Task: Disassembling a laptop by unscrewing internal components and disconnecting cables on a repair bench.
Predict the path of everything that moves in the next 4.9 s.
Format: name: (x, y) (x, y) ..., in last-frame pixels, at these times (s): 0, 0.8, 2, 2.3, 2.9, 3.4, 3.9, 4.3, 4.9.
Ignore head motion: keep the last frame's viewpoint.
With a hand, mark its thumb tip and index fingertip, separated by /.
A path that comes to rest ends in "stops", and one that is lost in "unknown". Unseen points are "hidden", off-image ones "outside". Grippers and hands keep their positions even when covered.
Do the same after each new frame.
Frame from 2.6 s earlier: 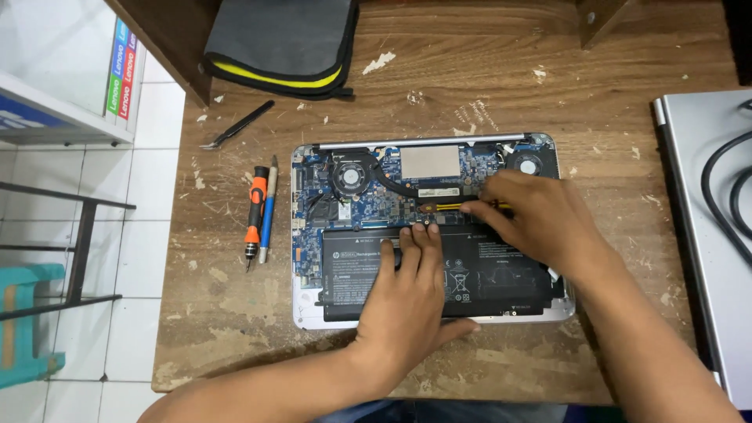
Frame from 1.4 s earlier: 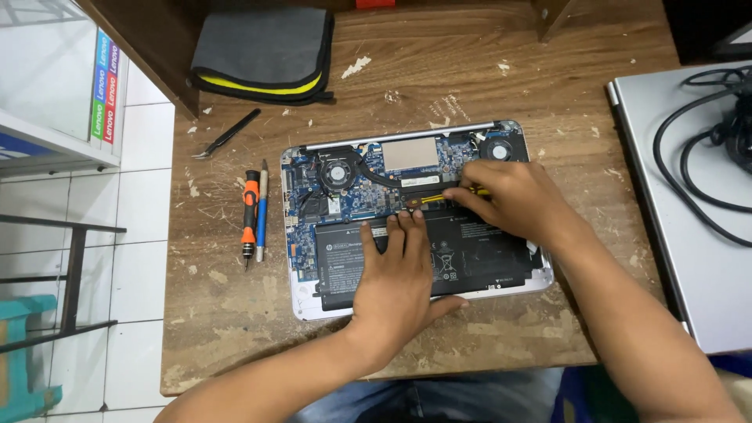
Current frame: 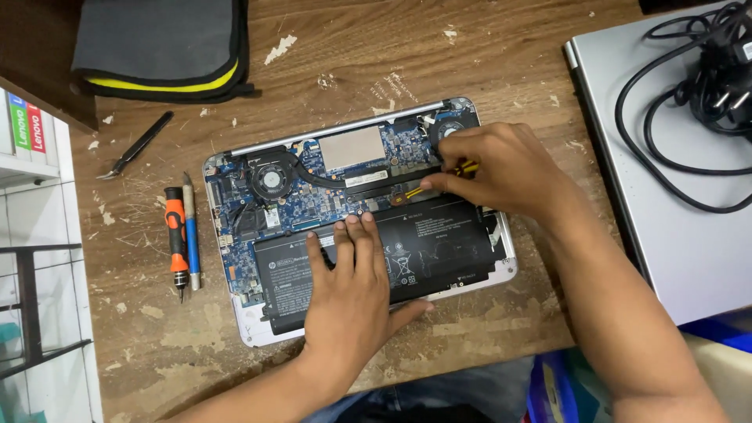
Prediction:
yellow toothbrush: (442, 182) (493, 168) (471, 180) (455, 175) (450, 176) (446, 168) (431, 183) (419, 189) (410, 190)
right hand: (424, 185)/(473, 178) (478, 173)/(522, 163) (460, 189)/(490, 182) (443, 187)/(471, 179) (437, 184)/(469, 184) (435, 171)/(469, 169) (423, 189)/(453, 184) (404, 194)/(438, 190) (401, 197)/(437, 193)

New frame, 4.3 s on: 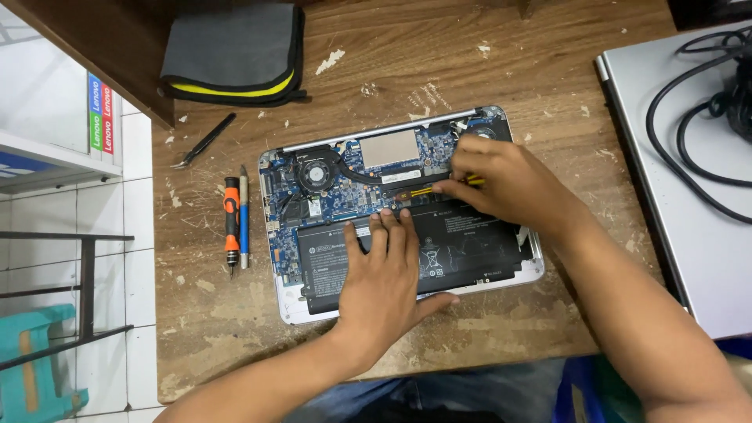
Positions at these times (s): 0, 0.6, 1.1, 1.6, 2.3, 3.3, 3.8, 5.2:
yellow toothbrush: (452, 186) (443, 188) (448, 182) (450, 179) (435, 186) (446, 174) (453, 176) (427, 204)
left hand: (457, 297)/(402, 212) (459, 298)/(402, 213) (459, 299)/(403, 214) (459, 301)/(405, 225) (450, 302)/(404, 236) (452, 304)/(408, 239) (452, 302)/(407, 240) (373, 184)/(375, 183)
right hand: (438, 190)/(470, 188) (436, 193)/(470, 191) (440, 188)/(465, 180) (446, 185)/(476, 187) (432, 191)/(461, 189) (446, 175)/(475, 182) (453, 162)/(469, 178) (425, 187)/(419, 205)

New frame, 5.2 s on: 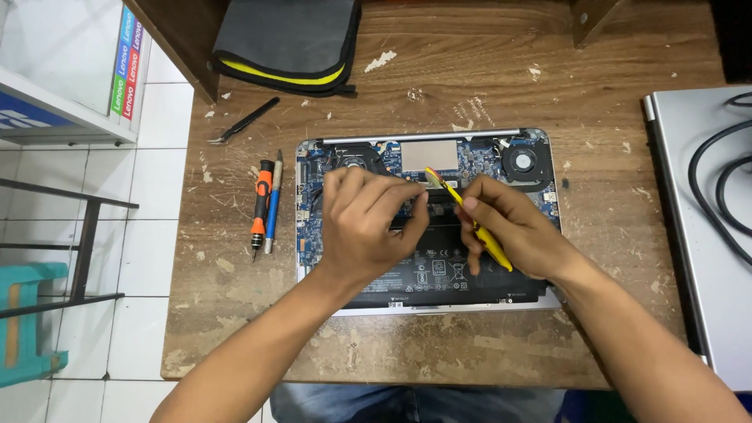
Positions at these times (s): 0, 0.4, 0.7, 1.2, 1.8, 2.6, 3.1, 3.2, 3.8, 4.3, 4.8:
yellow toothbrush: (470, 219) (464, 224) (463, 226) (458, 232) (547, 193) (587, 224) (586, 204) stops
orange and black screwdriver: (261, 208) (261, 208) (261, 208) (261, 208) (261, 208) (261, 208) (261, 208) (261, 208) (212, 219) (183, 243) (345, 239)
left hand: (419, 191)/(422, 190) (418, 189)/(421, 189) (417, 190)/(420, 190) (409, 195)/(413, 198) (418, 216)/(417, 219) (189, 262)/(190, 291) (148, 288)/(154, 266) (141, 286)/(150, 272) (206, 314)/(194, 314) (263, 334)/(246, 321) (325, 320)/(302, 298)
right hand: (466, 201)/(456, 218) (462, 211)/(456, 229) (460, 211)/(455, 231) (453, 217)/(451, 237) (548, 180)/(565, 185) (577, 178)/(597, 180) (432, 253)/(446, 247) (379, 266)/(393, 257) (253, 228)/(249, 225) (246, 228)/(217, 226) (370, 242)/(374, 225)

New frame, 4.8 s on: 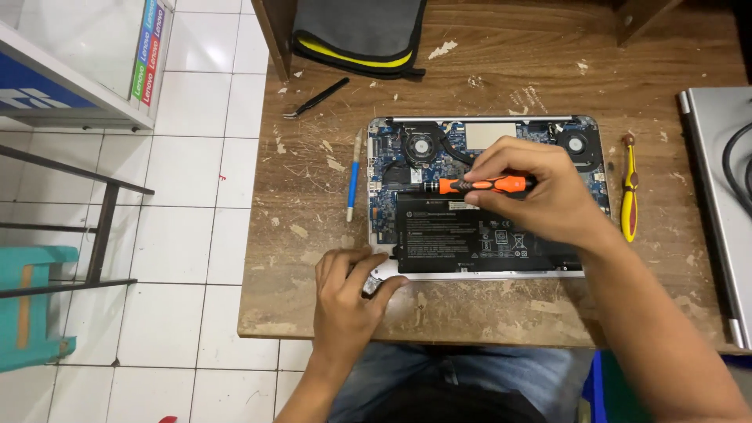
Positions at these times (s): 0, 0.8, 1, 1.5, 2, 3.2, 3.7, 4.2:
orange and black screwdriver: (470, 186) (565, 122) (585, 110) (562, 122) (553, 137) (631, 109) (620, 123) (553, 146)
opened laptop with exposed internals: (488, 197) (498, 186) (498, 184) (504, 193) (506, 198) stops
left hand: (405, 279)/(384, 258) (445, 115)/(445, 88) (463, 121)/(452, 88) (469, 146)/(452, 111) (458, 182)/(449, 127) (483, 187)/(483, 138) (487, 182)/(482, 136) (474, 178)/(477, 141)
right hand: (466, 200)/(473, 184) (530, 136)/(576, 84) (558, 124)/(608, 68) (534, 150)/(578, 99) (522, 162)/(578, 120) (593, 144)/(653, 94) (574, 156)/(646, 116) (525, 165)/(562, 126)

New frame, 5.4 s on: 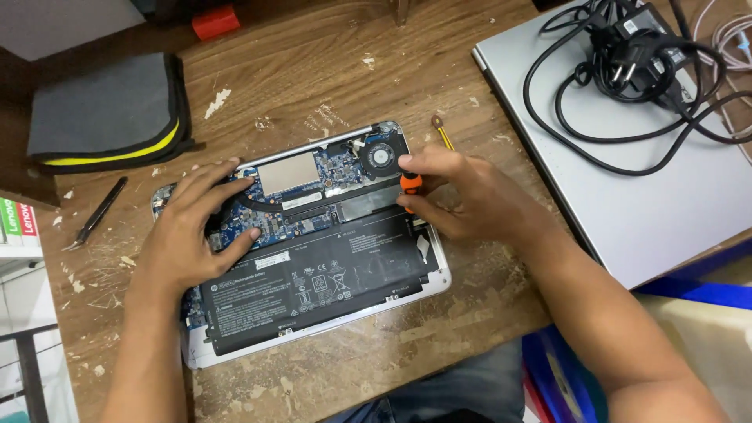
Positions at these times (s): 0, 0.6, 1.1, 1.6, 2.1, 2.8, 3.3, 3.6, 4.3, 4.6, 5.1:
orange and black screwdriver: (410, 183) (413, 193) (396, 201) (425, 190) (414, 192) (415, 191) (408, 190) (417, 188) (432, 182) (411, 191) (408, 203)
closed silver laptop: (629, 135) (629, 135) (629, 135) (629, 135) (635, 127) (702, 134) (706, 129) (675, 109) stops
left hand: (258, 233)/(253, 179) (255, 224)/(251, 183) (304, 227)/(293, 194) (444, 198)/(430, 185) (414, 204)/(416, 178) (416, 202)/(413, 182) (415, 202)/(408, 180) (416, 198)/(427, 180) (434, 197)/(439, 177) (434, 208)/(418, 182) (407, 217)/(419, 193)
right hand: (404, 205)/(405, 165) (401, 213)/(407, 179) (404, 222)/(392, 173) (452, 194)/(449, 135) (513, 131)/(505, 127) (583, 94)/(586, 88) (587, 84)/(599, 95) (526, 124)/(514, 119) (423, 207)/(421, 206) (413, 215)/(428, 200) (370, 214)/(368, 210)

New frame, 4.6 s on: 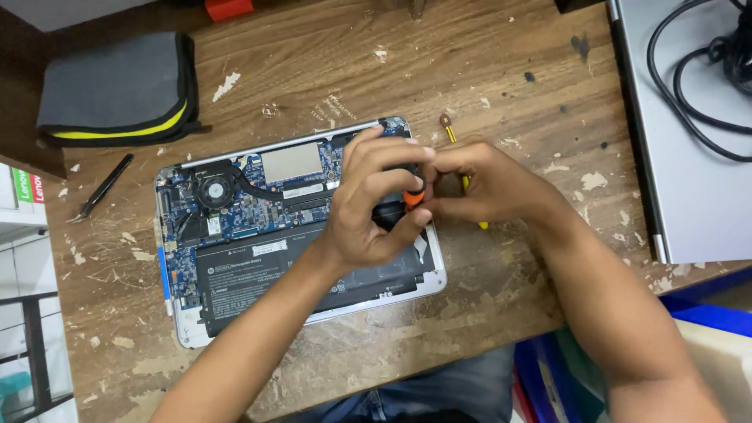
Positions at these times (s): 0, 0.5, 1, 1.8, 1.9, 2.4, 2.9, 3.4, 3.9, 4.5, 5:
orange and black screwdriver: (414, 196) (409, 208) (372, 203) (334, 259) (333, 274) (354, 282) (363, 282) (352, 266) (375, 165) (382, 175) (382, 179)
blue craft knife: (163, 267) (163, 267) (163, 267) (163, 267) (163, 267) (134, 267) (109, 254) (239, 151) (241, 131) (221, 114) (221, 114)
left hand: (435, 215)/(422, 187) (407, 222)/(421, 199) (370, 216)/(383, 193) (135, 297)/(119, 287) (133, 292)/(111, 268) (137, 285)/(128, 281) (115, 272)/(103, 267) (225, 175)/(226, 172) (260, 156)/(258, 149) (356, 177)/(359, 142) (367, 204)/(381, 190)
right hand: (415, 219)/(431, 205) (371, 214)/(370, 210) (373, 205)/(367, 200) (339, 211)/(345, 212) (317, 216)/(323, 226) (330, 224)/(341, 237) (344, 266)/(359, 279) (378, 263)/(353, 269) (370, 183)/(376, 156) (382, 191)/(376, 140) (377, 197)/(373, 154)

